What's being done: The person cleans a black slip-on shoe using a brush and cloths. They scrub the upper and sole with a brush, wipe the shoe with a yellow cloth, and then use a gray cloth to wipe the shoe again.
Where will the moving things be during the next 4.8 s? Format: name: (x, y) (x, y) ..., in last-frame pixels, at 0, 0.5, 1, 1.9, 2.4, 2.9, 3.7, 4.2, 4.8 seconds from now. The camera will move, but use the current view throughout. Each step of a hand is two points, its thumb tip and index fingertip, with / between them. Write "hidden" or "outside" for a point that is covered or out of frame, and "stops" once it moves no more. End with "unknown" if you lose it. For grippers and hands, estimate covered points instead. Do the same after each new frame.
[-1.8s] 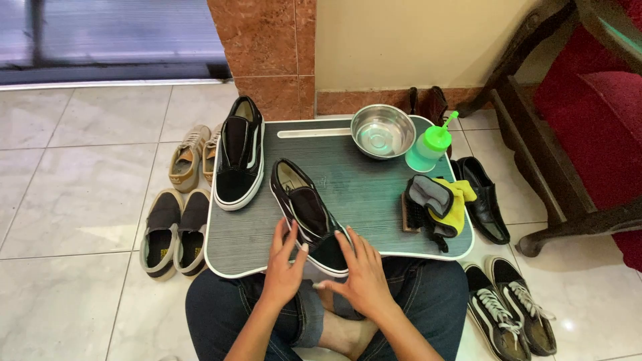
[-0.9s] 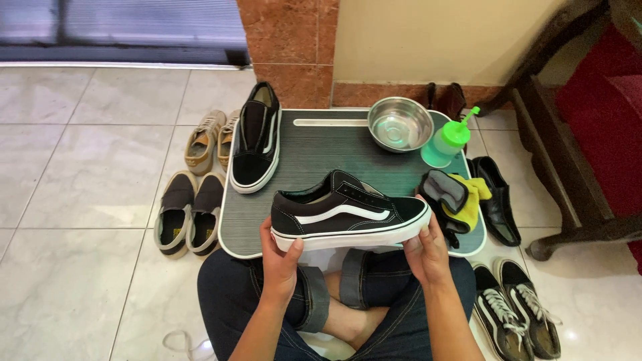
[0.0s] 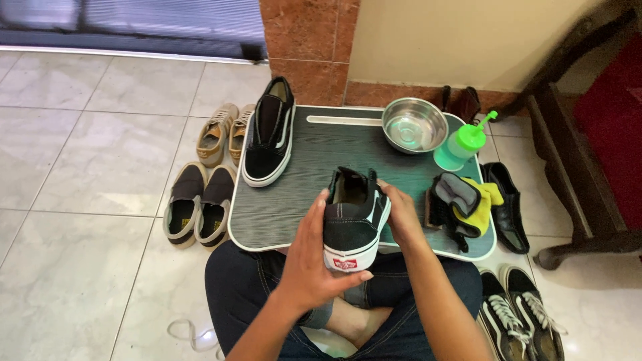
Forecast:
black sneaker with white stripe: (354, 219) (330, 225) (332, 233) (327, 233) (324, 233) (332, 236) (334, 182) (334, 182) (349, 185)
yellow and gray cloth: (466, 204) (466, 204) (462, 202) (424, 179) (388, 183) stops
thin black long-handled brush: hidden hidden hidden hidden (445, 199) (474, 183) (424, 139) (426, 137) (436, 143)
left hand: (370, 276)/(322, 201) (339, 262)/(308, 212) (337, 269)/(308, 220) (334, 271)/(303, 221) (331, 273)/(299, 224) (337, 275)/(317, 225) (336, 220)/(340, 198) (337, 219)/(339, 195) (362, 219)/(348, 174)
right hand: (382, 187)/(373, 180) (473, 217)/(469, 227) (470, 231)/(475, 227) (430, 200)/(435, 192) (455, 230)/(464, 220) (480, 218)/(483, 216) (432, 145)/(435, 151) (436, 149)/(438, 147) (448, 155)/(450, 154)

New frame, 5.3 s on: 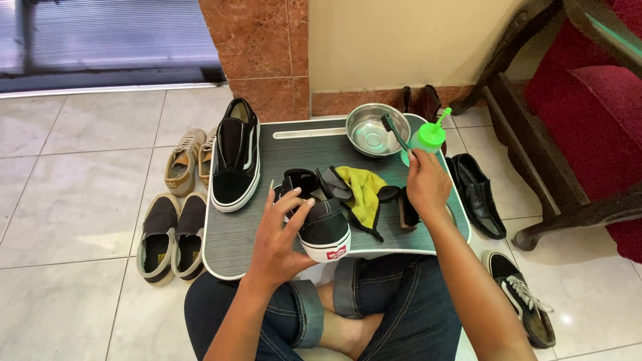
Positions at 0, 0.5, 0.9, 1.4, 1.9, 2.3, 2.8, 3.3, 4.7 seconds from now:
black sneaker with white stripe: (314, 214) (301, 212) (298, 216) (299, 215) (300, 214) (298, 213) (299, 217) stops
thin black long-handled brush: (400, 141) (411, 170) (357, 203) (351, 219) (353, 218) (353, 207) (346, 217) (342, 222) (351, 221)
left hand: (338, 250)/(314, 199) (323, 248)/(294, 196) (318, 248)/(288, 200) (316, 249)/(287, 202) (318, 249)/(289, 199) (312, 248)/(280, 198) (315, 254)/(287, 206) (314, 255)/(287, 209) (321, 252)/(295, 208)
right hand: (412, 156)/(414, 154) (415, 182)/(409, 181) (370, 210)/(361, 211) (356, 211)/(349, 227) (346, 204)/(350, 214) (345, 203)/(353, 206) (339, 213)/(350, 215) (329, 225)/(343, 220) (350, 222)/(364, 218)

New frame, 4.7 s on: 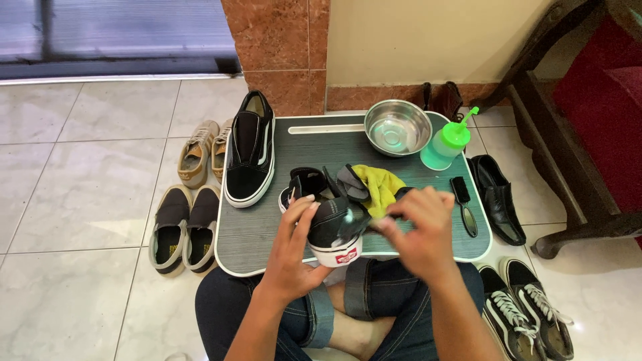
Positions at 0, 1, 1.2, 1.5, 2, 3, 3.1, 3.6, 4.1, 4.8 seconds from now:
black sneaker with white stripe: (324, 216) (322, 219) (325, 217) (326, 215) (329, 214) (341, 203) (341, 202) (339, 203) (339, 202) (318, 217)
thin black long-handled brush: (374, 223) (368, 226) (366, 236) (349, 253) (392, 216) (408, 208) (408, 206) (387, 221) (408, 204) (405, 131)
left hand: (341, 253)/(316, 206) (342, 258)/(319, 209) (344, 251)/(327, 207) (352, 255)/(336, 206) (354, 247)/(334, 202) (380, 234)/(355, 188) (381, 234)/(356, 187) (377, 236)/(357, 190) (378, 238)/(339, 191) (344, 255)/(308, 214)
right hand: (374, 224)/(388, 220) (362, 222)/(377, 219) (353, 244)/(378, 229) (336, 258)/(365, 244) (377, 217)/(410, 213) (390, 208)/(427, 208) (390, 204)/(428, 207) (363, 218)/(404, 224) (392, 202)/(433, 209) (416, 131)/(422, 134)

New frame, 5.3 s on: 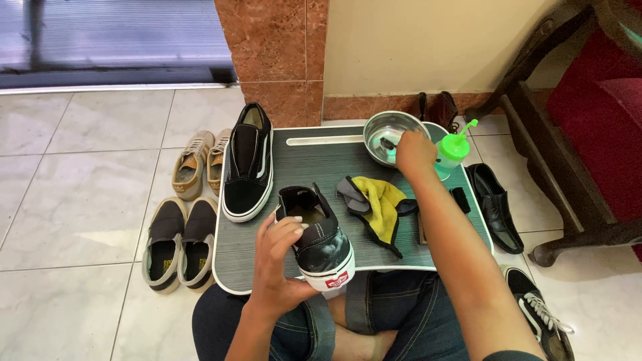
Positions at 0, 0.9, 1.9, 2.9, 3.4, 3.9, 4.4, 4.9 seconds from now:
black sneaker with white stripe: (315, 236) (338, 213) (338, 215) (335, 219) (339, 221) (329, 230) (324, 231) (320, 232)
thin black long-handled brush: (397, 147) (418, 229) (382, 243) (371, 250) (418, 224) (390, 232) (374, 247) (369, 249)
left hand: (342, 282)/(301, 235) (372, 245)/(348, 200) (380, 245)/(364, 205) (382, 251)/(351, 205) (377, 259)/(361, 212) (349, 271)/(325, 225) (343, 278)/(320, 224) (348, 287)/(317, 221)
right hand: (409, 152)/(405, 147) (395, 230)/(428, 227) (363, 245)/(409, 249) (357, 253)/(394, 254) (410, 224)/(447, 230) (376, 238)/(400, 230) (360, 258)/(376, 243) (359, 260)/(372, 244)

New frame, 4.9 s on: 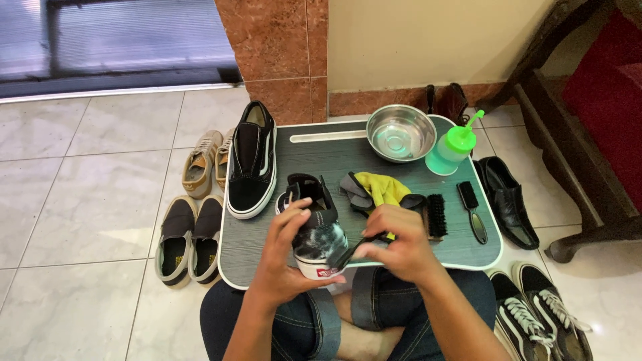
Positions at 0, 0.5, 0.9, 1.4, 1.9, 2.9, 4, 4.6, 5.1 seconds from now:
black sneaker with white stripe: (313, 227) (308, 227) (311, 229) (308, 228) (300, 227) (321, 224) (334, 221) (337, 224) (337, 226)
thin black long-handled brush: (363, 244) (351, 226) (364, 217) (354, 226) (348, 228) (361, 248) (380, 246) (382, 251) (404, 248)
left hand: (343, 281)/(309, 215) (336, 280)/(297, 215) (336, 282)/(301, 217) (330, 285)/(292, 218) (323, 285)/(282, 217) (357, 273)/(327, 214) (381, 262)/(338, 221) (382, 270)/(329, 247) (382, 279)/(314, 244)
right hand: (353, 255)/(367, 239) (337, 234)/(354, 222) (352, 219)/(366, 217) (349, 230)/(353, 223) (342, 236)/(347, 227) (334, 260)/(371, 251) (356, 257)/(392, 265) (352, 257)/(386, 263) (378, 249)/(423, 256)

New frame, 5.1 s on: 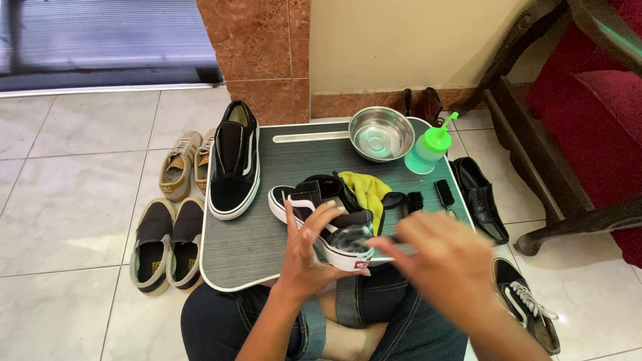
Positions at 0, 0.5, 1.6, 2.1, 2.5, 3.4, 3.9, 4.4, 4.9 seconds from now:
black sneaker with white stripe: (327, 221) (309, 222) (289, 227) (289, 228) (286, 228) (297, 227) (292, 233) (289, 214) (300, 202)
thin black long-handled brush: (391, 241) (365, 213) (330, 214) (311, 240) (315, 230) (314, 232) (413, 202) (394, 182) (394, 182)
left hand: (370, 273)/(306, 237) (343, 271)/(255, 217) (311, 285)/(270, 217) (315, 289)/(278, 220) (311, 288)/(272, 218) (327, 284)/(291, 220) (322, 286)/(283, 227) (320, 255)/(266, 208) (309, 200)/(296, 198)
right hand: (366, 243)/(410, 247) (362, 217)/(380, 216) (331, 227)/(338, 225) (320, 259)/(333, 242) (321, 246)/(336, 234) (324, 255)/(344, 235) (419, 218)/(419, 207) (361, 217)/(382, 211) (380, 191)/(384, 197)

